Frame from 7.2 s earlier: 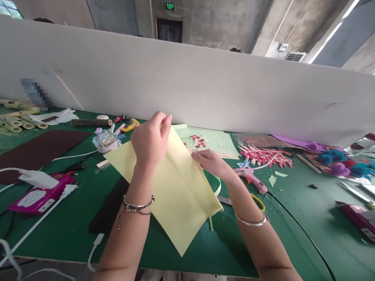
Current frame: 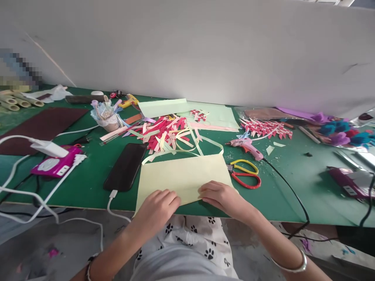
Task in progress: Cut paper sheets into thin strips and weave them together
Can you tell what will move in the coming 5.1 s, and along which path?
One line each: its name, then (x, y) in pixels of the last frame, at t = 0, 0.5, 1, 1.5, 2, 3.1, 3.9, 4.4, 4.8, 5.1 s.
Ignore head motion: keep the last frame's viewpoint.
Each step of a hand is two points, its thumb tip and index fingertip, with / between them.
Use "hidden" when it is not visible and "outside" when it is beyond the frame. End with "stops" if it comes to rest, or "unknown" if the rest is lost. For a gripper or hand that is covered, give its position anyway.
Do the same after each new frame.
left hand: (172, 202)/(177, 206) (175, 193)/(170, 199) (173, 193)/(166, 198) (162, 193)/(156, 200) (148, 201)/(158, 193) (170, 187)/(168, 194) (167, 185)/(160, 190) (167, 183)/(160, 190) (161, 185)/(157, 188) (151, 186)/(157, 184)
right hand: (204, 197)/(202, 201) (203, 187)/(206, 191) (202, 184)/(206, 190) (202, 184)/(206, 190) (202, 185)/(206, 190) (194, 183)/(199, 188) stops

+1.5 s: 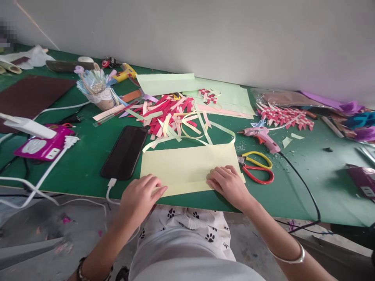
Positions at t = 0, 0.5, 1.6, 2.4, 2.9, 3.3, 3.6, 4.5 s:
left hand: (165, 185)/(158, 191) (149, 194)/(161, 184) (174, 179)/(171, 185) (170, 175)/(163, 181) (170, 174)/(162, 180) (163, 176)/(159, 178) (153, 177)/(159, 174) (166, 211)/(169, 181)
right hand: (210, 177)/(213, 183) (210, 178)/(213, 183) (201, 175)/(206, 181) stops

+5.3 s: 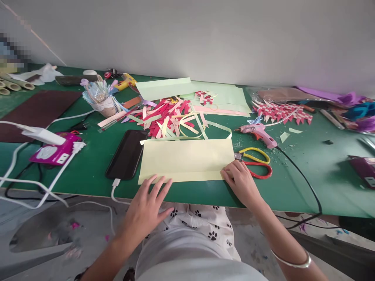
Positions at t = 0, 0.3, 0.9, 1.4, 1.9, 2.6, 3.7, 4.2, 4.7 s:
pale yellow paper sheet: (187, 160) (187, 160) (188, 160) (189, 161) (186, 160) (194, 150) (189, 161) (173, 160) (183, 161)
left hand: (173, 204)/(172, 180) (174, 206)/(177, 181) (172, 204)/(175, 181) (146, 204)/(149, 184) (183, 187)/(183, 177) (201, 131)/(194, 139) (217, 138)/(199, 145) (176, 137)/(170, 144) (210, 144)/(199, 151)
right hand: (223, 170)/(225, 177) (225, 170)/(224, 163) (202, 203)/(199, 176) (225, 201)/(227, 177) (220, 179)/(213, 177) (227, 137)/(224, 144) (230, 134)/(227, 147) (284, 130)/(277, 141) (234, 149)/(240, 160)

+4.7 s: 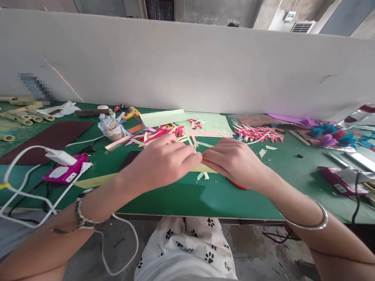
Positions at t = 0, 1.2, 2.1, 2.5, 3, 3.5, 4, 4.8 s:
pale yellow paper sheet: (176, 170) (185, 173) (189, 176) (186, 179) (205, 173) (203, 173) (183, 190) (177, 179)
left hand: (190, 155)/(185, 161) (182, 191)/(185, 173) (169, 197)/(172, 202) (175, 209)/(183, 210) (187, 215)/(197, 208) (171, 163)/(172, 152) (197, 128)/(195, 135) (190, 117)/(185, 128)
right hand: (205, 157)/(214, 166) (214, 190)/(208, 185) (228, 182)/(221, 181) (226, 172)/(221, 171) (237, 148)/(234, 147) (225, 136)/(232, 121) (199, 138)/(200, 133) (188, 119)/(192, 128)

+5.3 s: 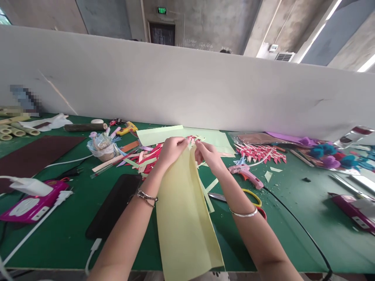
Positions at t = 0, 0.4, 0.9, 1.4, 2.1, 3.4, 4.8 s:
pale yellow paper sheet: (186, 215) (184, 215) (180, 203) (181, 206) (174, 184) (156, 172) (149, 174)
thin pale yellow paper strip: hidden (194, 161) (190, 160) (190, 159) (192, 159) (203, 145) (190, 158)
left hand: (191, 139)/(179, 148) (192, 140)/(179, 148) (178, 134)/(167, 142) (179, 135)/(166, 142) (168, 128)/(155, 139) (127, 118)/(122, 133) (111, 115)/(100, 134)
right hand: (195, 141)/(197, 154) (191, 148)/(198, 159) (193, 145)/(198, 162) (191, 153)/(198, 163) (184, 153)/(192, 168) (192, 151)/(192, 165) (181, 163)/(195, 169)

